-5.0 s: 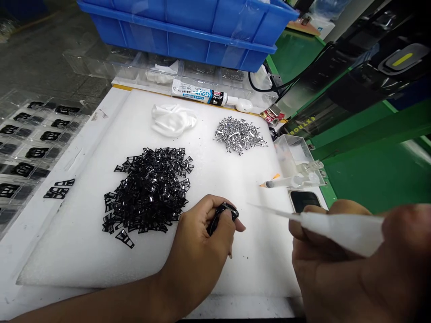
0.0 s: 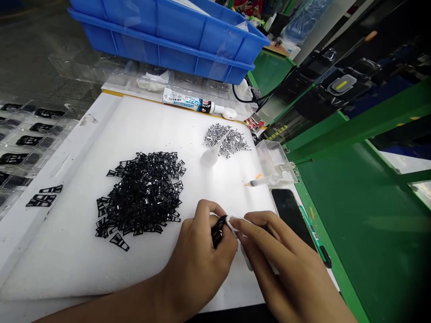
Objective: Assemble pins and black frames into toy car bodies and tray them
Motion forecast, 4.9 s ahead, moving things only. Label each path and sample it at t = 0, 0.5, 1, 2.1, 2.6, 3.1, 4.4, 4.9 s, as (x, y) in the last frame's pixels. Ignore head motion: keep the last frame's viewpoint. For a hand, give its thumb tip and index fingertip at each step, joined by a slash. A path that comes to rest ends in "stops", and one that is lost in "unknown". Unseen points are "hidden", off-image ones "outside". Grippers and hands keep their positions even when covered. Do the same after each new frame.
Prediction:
dark toy car body: (218, 230) (219, 223) (217, 216) (230, 217) (228, 217) (227, 215) (226, 211) (227, 212)
white wiping cloth: (241, 240) (172, 95) (166, 120) stops
clear syringe: (261, 182) (261, 182) (261, 182) (283, 190) (277, 192) (278, 195) hidden (294, 204)
left hand: (232, 224)/(227, 220) (227, 222)/(224, 217) (224, 209)/(217, 210) (222, 199)/(228, 187) (221, 199)/(226, 188) (221, 200)/(225, 187) stops
right hand: (251, 247)/(229, 221) (196, 86)/(179, 68) (325, 194)/(348, 182) (303, 167)/(286, 170) (295, 168)/(280, 173) (298, 169)/(285, 178) unknown

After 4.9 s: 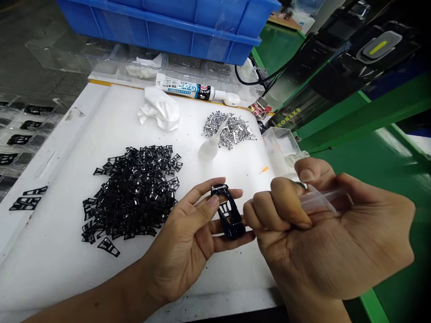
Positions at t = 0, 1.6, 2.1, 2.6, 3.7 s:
dark toy car body: (228, 212) hidden hidden (236, 223) (244, 220)
clear syringe: (311, 203) hidden (262, 173) stops
small black plastic frame: hidden hidden (173, 171) (257, 227) (247, 221)
right hand: (340, 167)/(310, 183) (205, 189)/(193, 176) (196, 181)/(179, 180) (279, 256)/(275, 243) (268, 246)/(263, 213)

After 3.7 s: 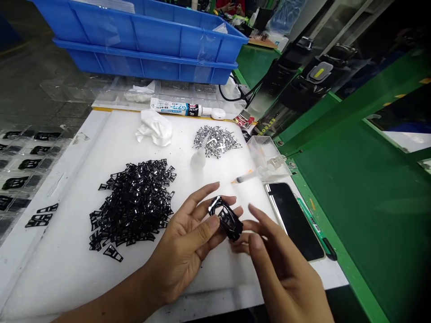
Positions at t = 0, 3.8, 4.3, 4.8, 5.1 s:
dark blue toy car body: hidden hidden (224, 234) (216, 242) (213, 243)
small silver pin: hidden hidden (239, 214) (222, 216) (216, 215)
right hand: (247, 238)/(243, 211) (250, 137)/(253, 129) (252, 223)/(249, 216) (240, 225)/(227, 220) (247, 233)/(219, 224)

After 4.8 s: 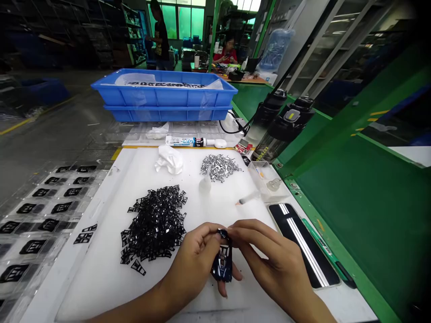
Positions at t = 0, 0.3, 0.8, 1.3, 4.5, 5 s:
dark blue toy car body: (223, 257) (221, 257) (220, 252) (218, 249) (206, 235) (205, 235)
left hand: (226, 229)/(232, 234) (223, 228)/(230, 234) (219, 235)/(227, 231) (217, 232)/(226, 232) (214, 227)/(220, 226) (213, 226)/(219, 226)
right hand: (243, 241)/(230, 234) (249, 248)/(224, 238) (232, 241)/(227, 236) (223, 235)/(226, 240) unknown

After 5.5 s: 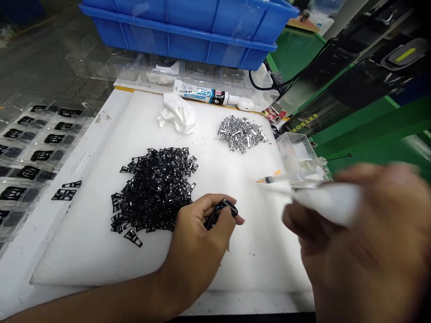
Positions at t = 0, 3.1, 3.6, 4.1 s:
dark blue toy car body: (220, 214) (225, 224) (223, 220) (223, 219)
left hand: (233, 205)/(238, 205) (240, 215)/(245, 218) (237, 212)/(243, 216) (234, 211)/(237, 222)

